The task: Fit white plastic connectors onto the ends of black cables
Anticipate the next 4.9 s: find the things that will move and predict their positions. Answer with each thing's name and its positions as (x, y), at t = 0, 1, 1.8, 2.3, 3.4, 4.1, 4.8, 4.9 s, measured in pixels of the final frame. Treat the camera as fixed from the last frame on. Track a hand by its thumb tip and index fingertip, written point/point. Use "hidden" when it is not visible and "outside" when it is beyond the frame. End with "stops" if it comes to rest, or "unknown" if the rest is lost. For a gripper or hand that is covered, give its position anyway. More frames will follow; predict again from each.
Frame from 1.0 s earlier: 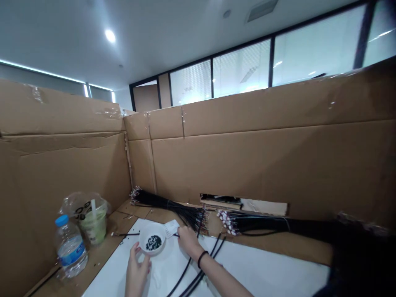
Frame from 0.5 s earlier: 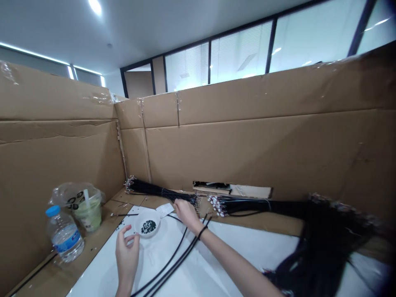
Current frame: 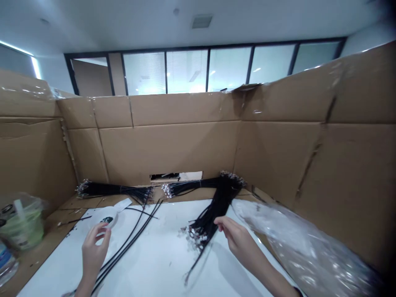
single black cable: (212, 233) (215, 245) (218, 235) (221, 236) (224, 236) (219, 238) (222, 239) (222, 239)
left hand: (110, 229)/(108, 226) (169, 240)/(169, 240) (192, 261)/(192, 264) (198, 261)/(193, 270) (195, 258)/(192, 268) (197, 257)/(194, 273) (197, 264)/(195, 271) (197, 265)/(196, 271)
right hand: (228, 231)/(216, 228) (197, 278)/(193, 273) (200, 251)/(199, 256) (199, 251)/(198, 256) (200, 250)/(196, 250) (196, 256)/(198, 264) (196, 252)/(201, 261) (196, 252)/(201, 261)

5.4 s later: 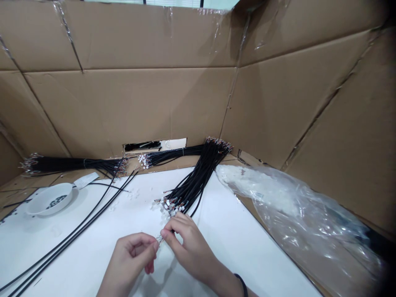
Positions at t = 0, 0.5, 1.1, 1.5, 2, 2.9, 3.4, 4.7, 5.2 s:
single black cable: (196, 210) (194, 210) (195, 209) (195, 209) (198, 211) (198, 213) (199, 212) (200, 212) (204, 211)
left hand: (163, 240)/(159, 253) (160, 237)/(158, 246) (162, 237)/(158, 257) (161, 237)/(160, 252) (161, 238)/(159, 254) (159, 241)/(158, 248) (160, 235)/(158, 250) (160, 237)/(158, 247) (145, 221)/(143, 227)
right hand: (163, 231)/(166, 240) (163, 232)/(165, 239) (163, 228)/(168, 237) (164, 228)/(166, 236) (169, 233)/(160, 241) (164, 235)/(163, 244) (165, 240)/(161, 240) (164, 240)/(163, 244) (168, 231)/(167, 237)

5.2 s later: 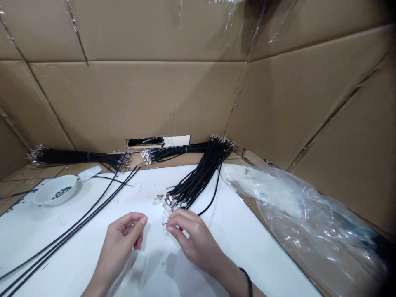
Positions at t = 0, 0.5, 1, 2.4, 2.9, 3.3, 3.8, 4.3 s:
single black cable: (207, 208) (211, 204) (215, 203) (211, 213) (208, 215) (205, 215) (199, 214) (197, 212)
small white plastic connector: hidden hidden (152, 203) (161, 238) (158, 238) (160, 236) (160, 235) (160, 241)
left hand: (148, 216)/(146, 221) (148, 209)/(150, 204) (151, 206)/(153, 203) (163, 242)/(162, 239) (158, 241)/(159, 236) (162, 238)/(162, 236) (159, 237)/(160, 232) (159, 241)/(161, 242)
right hand: (171, 226)/(170, 232) (177, 219)/(175, 225) (179, 216)/(178, 223) (178, 235)/(173, 243) (177, 237)/(173, 246) (176, 238)/(170, 242) (172, 243)/(168, 249) (173, 237)/(171, 245)

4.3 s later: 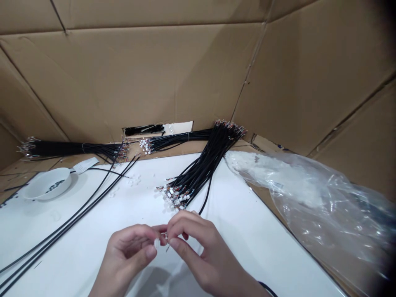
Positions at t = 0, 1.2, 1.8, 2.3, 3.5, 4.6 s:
small white plastic connector: (157, 243) (161, 243) (162, 244) (163, 244) (167, 246) (160, 239)
left hand: (156, 242)/(160, 243) (160, 244)/(163, 244) (162, 246)/(165, 243) (162, 248)/(167, 244) (163, 250)/(170, 247) (161, 242)/(163, 240)

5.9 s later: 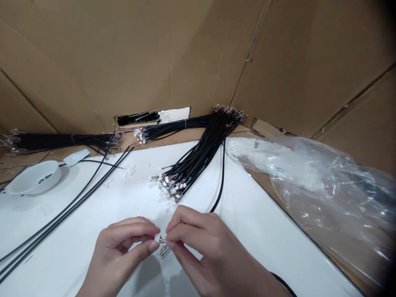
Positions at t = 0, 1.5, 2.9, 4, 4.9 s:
single black cable: (214, 207) (209, 202) (214, 201) (204, 198) (208, 199)
small white plastic connector: (157, 238) (156, 235) (151, 238) (147, 240) (148, 240)
left hand: (157, 239)/(162, 237) (157, 237)/(160, 237) (144, 242)/(152, 240) (144, 226)/(146, 227) (148, 230)/(149, 232)
right hand: (175, 241)/(169, 248) (181, 248)/(166, 235) (175, 222)/(170, 227) (171, 228)/(164, 228) (175, 227)/(166, 225)

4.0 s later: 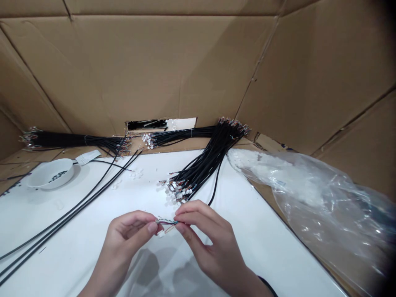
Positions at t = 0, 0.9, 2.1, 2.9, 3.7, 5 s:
single black cable: (211, 201) (214, 202) (220, 208) (224, 210) (225, 212) (221, 213)
left hand: (157, 222)/(158, 223) (161, 225)/(160, 229) (159, 223)/(158, 231) (159, 226)/(156, 235) (161, 227)/(160, 236) (166, 228)/(167, 233)
right hand: (182, 224)/(176, 223) (185, 224)/(179, 221) (182, 227)/(175, 224) (183, 233)/(172, 231) (180, 231)/(174, 233) (176, 231)/(172, 235)

